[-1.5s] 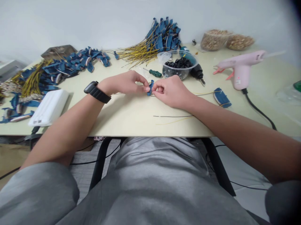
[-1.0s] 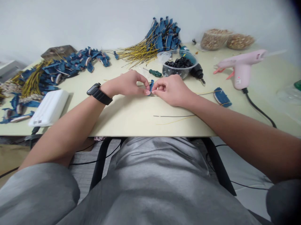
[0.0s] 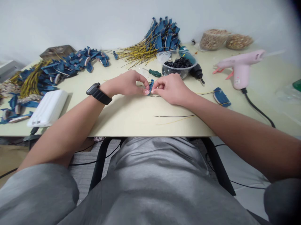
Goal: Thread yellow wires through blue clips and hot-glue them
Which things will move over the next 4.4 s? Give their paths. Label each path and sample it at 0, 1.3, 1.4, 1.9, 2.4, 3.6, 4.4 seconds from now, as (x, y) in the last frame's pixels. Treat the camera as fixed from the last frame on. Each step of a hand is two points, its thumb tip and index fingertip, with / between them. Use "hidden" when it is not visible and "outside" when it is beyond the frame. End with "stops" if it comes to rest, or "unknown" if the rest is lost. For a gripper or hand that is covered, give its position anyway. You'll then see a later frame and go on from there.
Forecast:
left hand: (148, 94)/(148, 92) (152, 96)/(149, 95) (152, 96)/(148, 95) (151, 95)/(147, 94) (146, 88)/(147, 87) (152, 83)/(151, 79) (155, 102)/(154, 84)
right hand: (151, 91)/(151, 93) (150, 98)/(152, 80) (149, 101)/(149, 81) (148, 100)/(148, 81) (150, 99)/(149, 81) (152, 83)/(153, 77) (158, 85)/(155, 86)

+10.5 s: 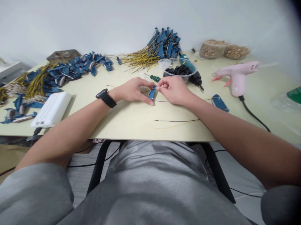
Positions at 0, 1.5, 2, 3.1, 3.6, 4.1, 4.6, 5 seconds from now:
blue clip with yellow and black wires: (152, 93) (152, 89) (152, 89) (152, 88) (151, 87) (153, 87) (156, 88) (157, 91)
left hand: (155, 106)/(157, 92) (154, 104)/(156, 84) (155, 104)/(156, 84) (154, 105)/(156, 84) (154, 101)/(154, 83) (160, 102)/(153, 85) (148, 71)/(143, 65) (130, 79)/(130, 77)
right hand: (158, 88)/(157, 90) (156, 84)/(157, 85) (156, 84)/(158, 86) (156, 84)/(159, 86) (157, 86)/(158, 89) (154, 91)/(157, 96) (158, 92)/(160, 94) (159, 94)/(161, 96)

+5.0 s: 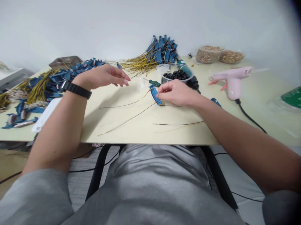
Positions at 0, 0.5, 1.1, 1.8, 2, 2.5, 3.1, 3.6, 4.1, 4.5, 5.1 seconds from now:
blue clip with yellow and black wires: (155, 95) (154, 94) (152, 93) (152, 90) (152, 90) (151, 89) (148, 85) (149, 85) stops
left hand: (130, 84)/(130, 82) (149, 102)/(149, 96) (154, 103)/(155, 93) (155, 100)/(154, 91) (155, 99)/(153, 90) (155, 99)/(153, 88) (154, 98)/(151, 86) (154, 97)/(151, 85) (153, 97)/(151, 85) (155, 95)/(151, 83) (156, 96)/(152, 84)
right hand: (157, 98)/(160, 100) (154, 98)/(158, 99) (151, 96)/(157, 97) (149, 92)/(157, 93) (149, 91)/(157, 92) (151, 90)/(155, 90) (153, 91)/(156, 98) (153, 96)/(159, 97) (152, 95)/(157, 97) (152, 94)/(160, 96) (152, 94)/(160, 96)

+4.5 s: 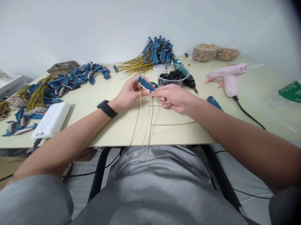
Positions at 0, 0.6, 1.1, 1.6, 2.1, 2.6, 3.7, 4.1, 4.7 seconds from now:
left hand: (151, 96)/(147, 84) (152, 97)/(148, 86) (153, 96)/(149, 87) (152, 94)/(149, 87) (152, 95)/(149, 86) (152, 95)/(149, 86) (151, 92)/(147, 84) (152, 88)/(147, 83) (152, 88)/(147, 84)
right hand: (149, 96)/(156, 97) (149, 95)/(157, 97) (149, 95)/(156, 97) (150, 94)/(156, 97) (150, 95)/(156, 97) (150, 95)/(155, 97) (148, 97)/(153, 99) stops

